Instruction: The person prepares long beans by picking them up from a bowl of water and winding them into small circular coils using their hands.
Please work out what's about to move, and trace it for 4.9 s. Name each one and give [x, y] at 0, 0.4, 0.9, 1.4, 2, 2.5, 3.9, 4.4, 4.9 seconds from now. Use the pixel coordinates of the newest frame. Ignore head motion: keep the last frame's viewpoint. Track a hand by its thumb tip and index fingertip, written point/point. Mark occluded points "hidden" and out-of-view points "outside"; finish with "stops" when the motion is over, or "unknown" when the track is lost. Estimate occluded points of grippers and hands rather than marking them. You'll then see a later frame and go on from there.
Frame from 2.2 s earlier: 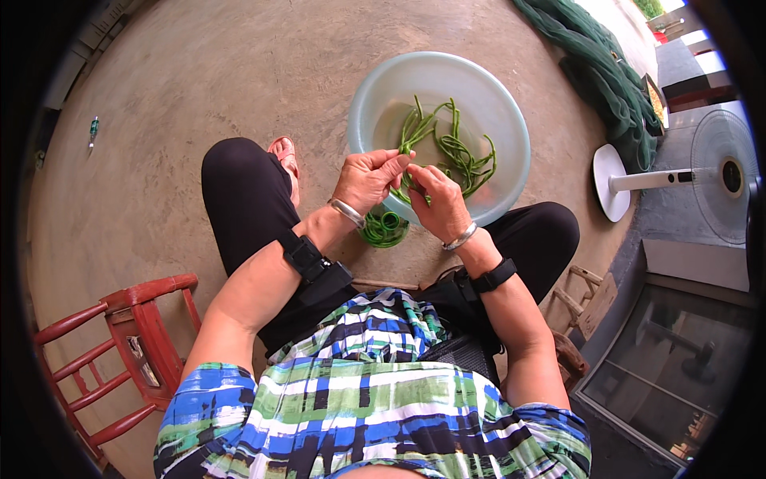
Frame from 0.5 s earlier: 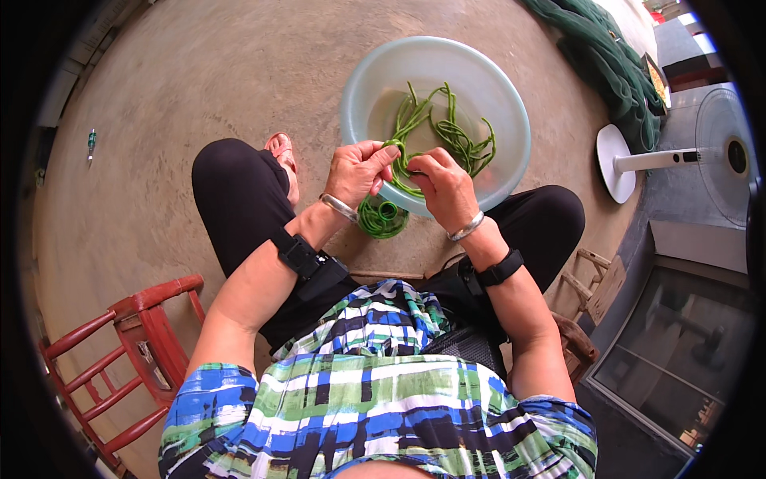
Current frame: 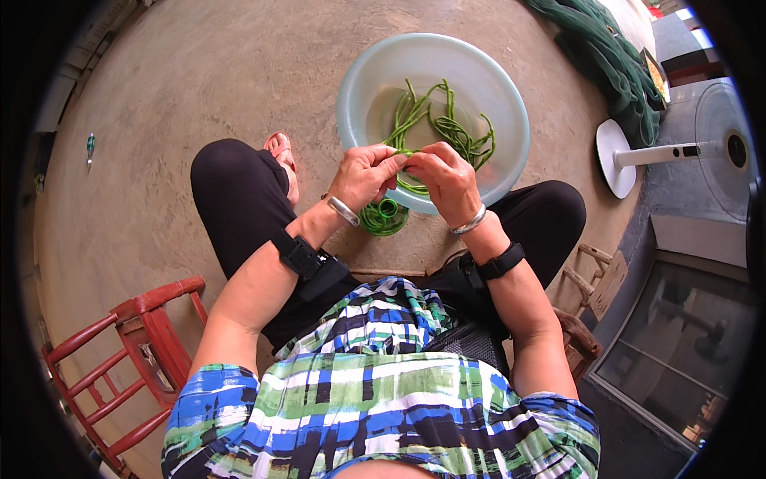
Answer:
green long bean: [405, 157] [401, 162] [375, 180] [373, 181] [374, 183] [378, 183] stops
left hand: [403, 155]/[406, 166] [397, 163]/[402, 173] [377, 188]/[381, 187] [377, 190]/[379, 185] [377, 203]/[375, 182] [379, 202]/[379, 182] stops
right hand: [411, 170]/[413, 160] [409, 167]/[416, 159] [386, 197]/[394, 190] [390, 199]/[393, 192] [394, 198]/[394, 190] [395, 200]/[398, 196] [397, 203]/[401, 196] stops

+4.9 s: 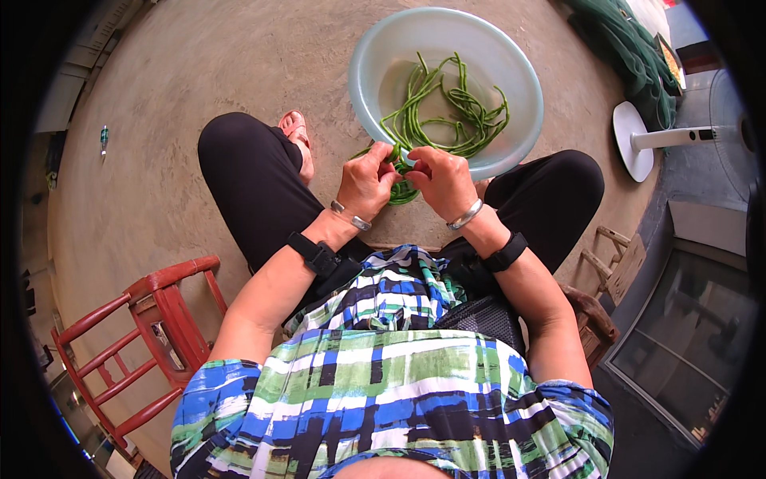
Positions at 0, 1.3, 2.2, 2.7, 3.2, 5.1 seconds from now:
right hand: [410, 176]/[413, 160] [406, 175]/[411, 164] [405, 170]/[410, 168] [406, 181]/[409, 175] [391, 181]/[397, 173] [396, 169]/[397, 162]

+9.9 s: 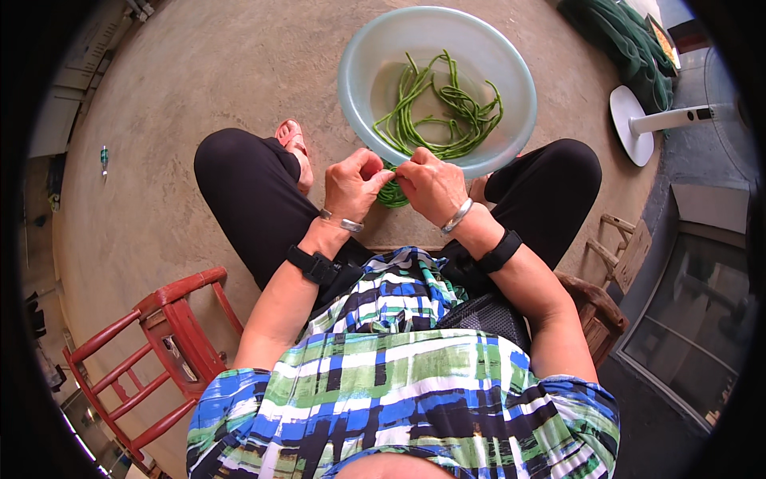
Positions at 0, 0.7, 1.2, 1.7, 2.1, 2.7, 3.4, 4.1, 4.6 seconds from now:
green long bean: [390, 170] [390, 170] [379, 178] [349, 186] [353, 175] [353, 175] [358, 174] hidden hidden
left hand: [385, 172]/[379, 168] [392, 185]/[391, 177] [382, 186]/[367, 184] [361, 195]/[349, 191] [364, 184]/[354, 179] [365, 189]/[350, 182] [367, 183]/[357, 180] [387, 185]/[379, 171] [386, 180]/[380, 173]
right hand: [402, 178]/[405, 176] [414, 150]/[414, 147] [415, 149]/[412, 149] [413, 155]/[412, 154] [413, 154]/[414, 153] [416, 154]/[415, 153] [430, 146]/[429, 141] [445, 133]/[442, 129] [432, 147]/[430, 141]

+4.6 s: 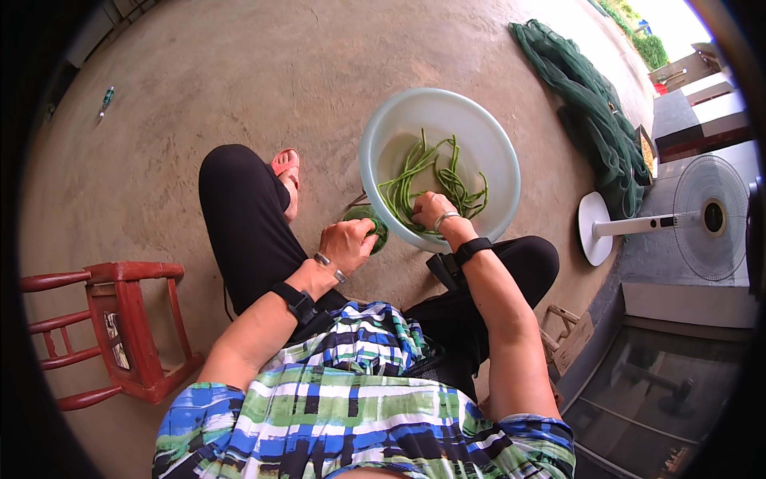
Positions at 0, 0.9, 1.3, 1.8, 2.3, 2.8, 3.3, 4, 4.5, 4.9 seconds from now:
green long bean: [418, 216] [466, 179] [464, 188] [435, 195] [421, 215] [429, 212] [430, 219] [411, 222] [414, 206] [397, 218]
left hand: [374, 237]/[369, 229] [422, 215]/[418, 198] [418, 220]/[414, 217] [414, 189]/[410, 196] [429, 221]/[427, 219] [427, 226]/[428, 236] [414, 224]/[412, 221] [406, 218]/[405, 214] [407, 194]/[415, 201] [394, 218]/[390, 219]
right hand: [415, 218]/[415, 212] [484, 170]/[477, 170] [506, 170]/[502, 170] [459, 194]/[462, 198] [420, 212]/[420, 196] [431, 203]/[433, 199] [446, 217]/[445, 211] [423, 227]/[421, 221] [416, 220]/[416, 210] [410, 226]/[409, 219]

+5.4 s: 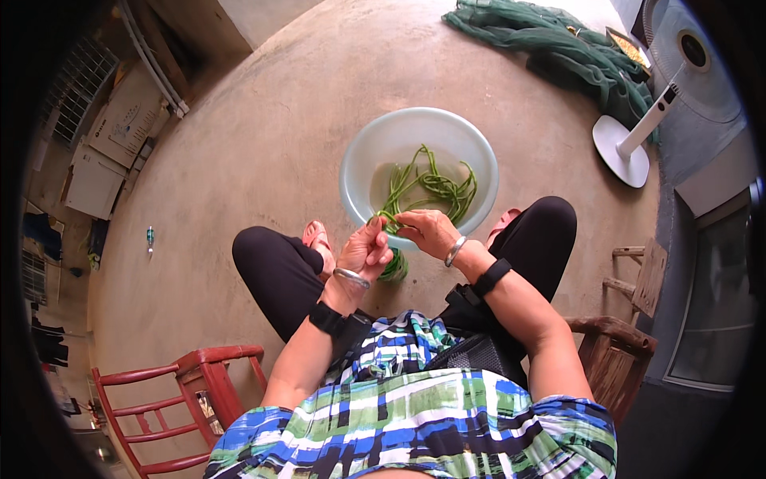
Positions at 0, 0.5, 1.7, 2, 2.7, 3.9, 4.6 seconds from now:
green long bean: [388, 222] [390, 226] [374, 227] [377, 228] [380, 240] [373, 238] [374, 239]
left hand: [372, 218]/[383, 222] [387, 237]/[385, 226] [369, 223]/[369, 227] [377, 226]/[379, 233] [392, 248]/[392, 244] [380, 241]/[378, 240] [377, 242]/[377, 243]
right hand: [401, 233]/[397, 223] [398, 244]/[401, 241] [397, 246]/[397, 244] [397, 244]/[395, 243] [396, 242]/[394, 234] [394, 247]/[390, 243] [394, 241]/[390, 236]

